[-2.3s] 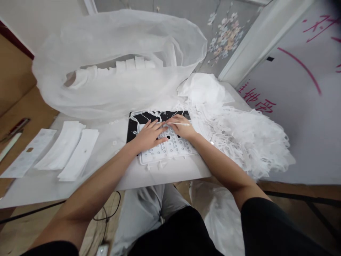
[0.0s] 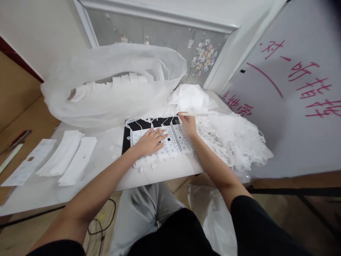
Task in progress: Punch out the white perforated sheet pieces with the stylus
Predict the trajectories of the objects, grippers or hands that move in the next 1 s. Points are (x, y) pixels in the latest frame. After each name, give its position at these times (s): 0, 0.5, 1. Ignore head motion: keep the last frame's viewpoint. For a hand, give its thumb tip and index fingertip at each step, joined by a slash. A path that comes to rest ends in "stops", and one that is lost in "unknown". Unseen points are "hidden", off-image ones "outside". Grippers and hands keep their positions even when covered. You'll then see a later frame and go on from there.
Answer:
white pen-like stylus: (192, 114) (185, 116) (191, 115)
left hand: (164, 143)/(168, 134) (170, 131)/(164, 137) (171, 134)/(172, 136)
right hand: (180, 113)/(177, 114) (176, 121)/(174, 123) (178, 119)/(177, 121)

